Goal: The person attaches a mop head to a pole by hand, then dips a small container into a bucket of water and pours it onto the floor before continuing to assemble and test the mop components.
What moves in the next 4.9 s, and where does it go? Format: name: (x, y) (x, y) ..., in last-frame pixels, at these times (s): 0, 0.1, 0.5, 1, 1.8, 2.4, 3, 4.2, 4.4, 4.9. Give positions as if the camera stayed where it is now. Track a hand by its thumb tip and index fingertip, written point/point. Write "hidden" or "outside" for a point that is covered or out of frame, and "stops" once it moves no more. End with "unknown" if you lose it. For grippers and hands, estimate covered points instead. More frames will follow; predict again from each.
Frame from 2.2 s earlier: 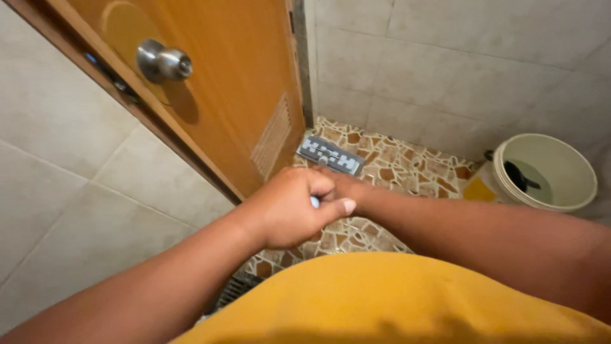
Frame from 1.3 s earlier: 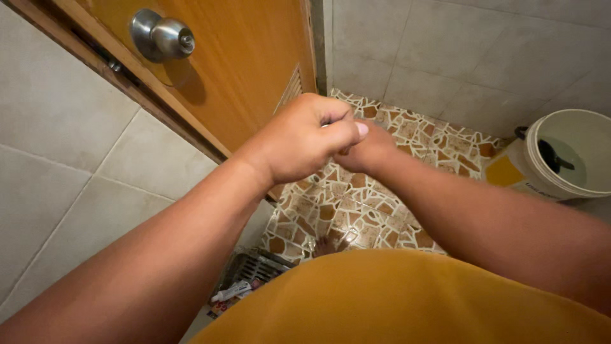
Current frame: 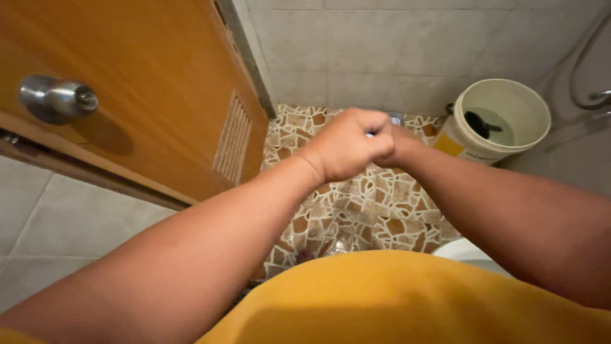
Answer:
flat mop with pale blue handle and grey head: (382, 121) (379, 125) (384, 154) (404, 145) (460, 186) (425, 183) (401, 115) (452, 197) (459, 190) (488, 205)
left hand: (388, 143)/(380, 150) (397, 152)/(387, 155) (377, 181)/(362, 190) (433, 171)/(413, 184) (447, 179)/(433, 195) (418, 162)/(397, 195) (437, 128)/(423, 146) (487, 193)/(444, 194) (495, 182)/(454, 186) (483, 226)/(464, 220)
right hand: (363, 153)/(359, 142) (368, 158)/(365, 148) (350, 190)/(347, 177) (370, 182)/(366, 174) (404, 197)/(412, 186) (361, 190)/(356, 174) (380, 154)/(374, 150) (429, 186)/(430, 185) (437, 185)/(439, 181) (431, 200)/(440, 182)

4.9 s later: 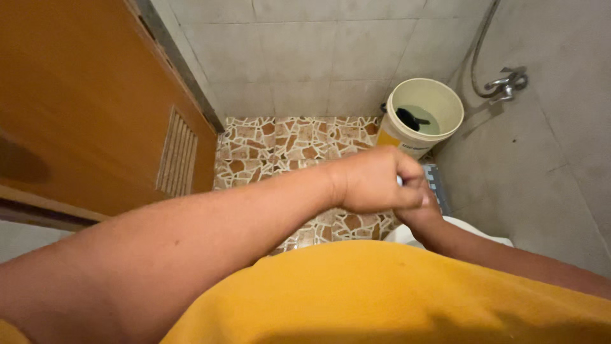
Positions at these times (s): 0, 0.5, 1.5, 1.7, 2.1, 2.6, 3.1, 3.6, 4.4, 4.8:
flat mop with pale blue handle and grey head: (428, 182) (352, 193) (299, 147) (297, 143) (298, 147) (278, 130) (254, 146) (229, 145) (210, 152) (234, 166)
left hand: (421, 202)/(406, 199) (284, 186)/(279, 201) (319, 190)/(304, 185) (312, 191)/(297, 186) (332, 189)/(312, 197) (332, 189)/(307, 195) (295, 186)/(262, 203) (274, 182)/(256, 192) (226, 211)/(214, 210) (192, 213)/(190, 217)
right hand: (381, 185)/(388, 167) (310, 201)/(318, 190) (293, 178)/(290, 177) (293, 186)/(286, 173) (302, 188)/(299, 185) (298, 188)/(283, 161) (271, 197)/(254, 185) (251, 186)/(248, 181) (231, 207)/(214, 179) (215, 207)/(214, 180)

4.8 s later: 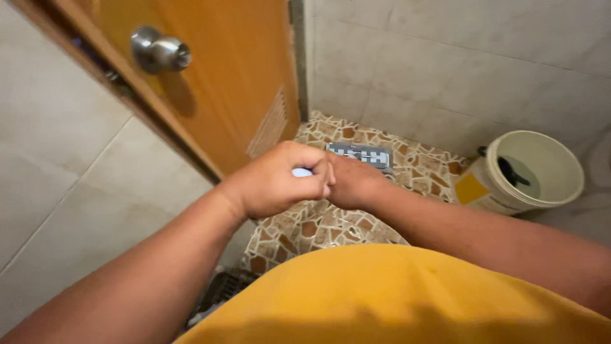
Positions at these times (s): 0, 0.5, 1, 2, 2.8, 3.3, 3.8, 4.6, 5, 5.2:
flat mop with pale blue handle and grey head: (353, 158) (387, 169) (411, 157) (412, 166) (445, 187) (408, 216) (347, 182) (386, 173) (381, 182) (403, 185)
left hand: (324, 187)/(318, 190) (359, 193)/(350, 199) (416, 199)/(406, 199) (324, 105)/(334, 144) (458, 90)/(436, 145) (398, 157)/(377, 187) (273, 107)/(297, 162) (362, 128)/(374, 183) (316, 69)/(339, 147) (346, 62)/(363, 139)
right hand: (311, 188)/(314, 164) (335, 194)/(336, 181) (381, 200)/(379, 174) (339, 175)/(356, 156) (428, 201)/(438, 191) (391, 225)/(401, 218) (342, 197)/(340, 189) (367, 182)/(373, 172) (362, 191)/(372, 184) (386, 194)/(392, 191)

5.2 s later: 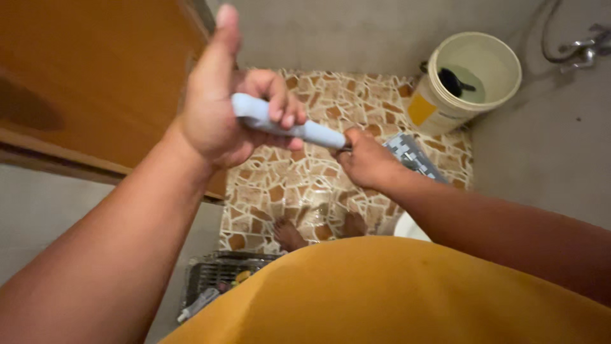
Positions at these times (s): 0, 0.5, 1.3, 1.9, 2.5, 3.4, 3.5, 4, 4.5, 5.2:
flat mop with pale blue handle and grey head: (342, 143) (374, 160) (369, 95) (366, 58) (355, 52) (364, 248) (362, 252) (357, 211) (355, 205) (319, 230)
left hand: (213, 16)/(266, 108) (335, 63)/(328, 140) (343, 26)/(333, 24) outside outside (378, 201)/(382, 200) (380, 208)/(383, 205) (382, 147)/(379, 149) (381, 142)/(380, 143) (361, 178)/(360, 179)
right hand: (335, 155)/(343, 150) (370, 171)/(378, 161) (367, 117)/(380, 119) (359, 88)/(373, 100) (347, 79)/(358, 97) (354, 253)/(364, 260) (352, 257)/(361, 263) (346, 212)/(352, 221) (346, 209)/(353, 223) (315, 231)/(319, 248)

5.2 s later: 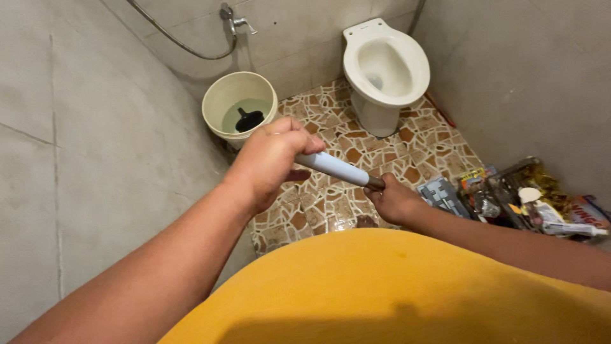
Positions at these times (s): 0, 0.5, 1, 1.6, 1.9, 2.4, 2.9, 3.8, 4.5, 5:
flat mop with pale blue handle and grey head: (367, 180) (368, 198) (287, 204) (253, 168) (253, 157) (202, 142) (225, 154) (242, 178) (381, 135) (383, 150)
left hand: (312, 140)/(312, 142) (315, 158)/(313, 160) (195, 168)/(198, 169) (192, 187)/(190, 186) (230, 181)/(221, 183) (147, 162)/(152, 172) (168, 161)/(168, 164) (138, 165)/(150, 167) (348, 113)/(349, 119) (343, 128)/(350, 139)
right hand: (366, 192)/(380, 185) (369, 208)/(384, 204) (300, 213)/(317, 204) (261, 175)/(271, 159) (254, 177)/(273, 141) (192, 180)/(193, 170) (238, 168)/(242, 150) (252, 189)/(263, 176) (380, 150)/(382, 140) (375, 162)/(377, 150)

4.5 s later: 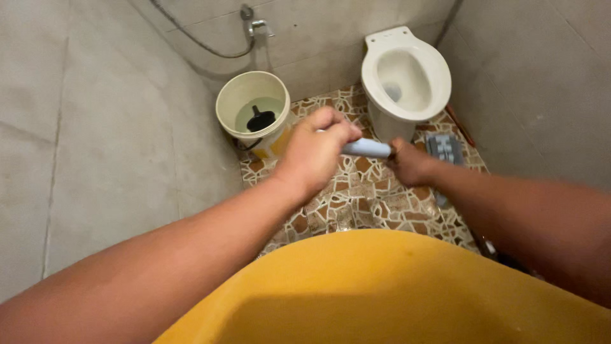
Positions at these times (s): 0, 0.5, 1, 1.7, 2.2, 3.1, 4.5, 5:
flat mop with pale blue handle and grey head: (388, 151) (388, 167) (353, 200) (347, 99) (359, 33) (472, 5) (588, 62) (554, 67)
left hand: (352, 131)/(353, 137) (345, 148)/(352, 160) (290, 115)/(297, 135) outside/(294, 7) outside outside outside outside/(590, 4)
right hand: (386, 164)/(389, 153) (380, 176)/(383, 163) (347, 200)/(364, 193) (347, 125)/(361, 126) (356, 64)/(369, 74) (455, 48)/(466, 57) (535, 107)/(537, 130) (524, 89)/(533, 113)

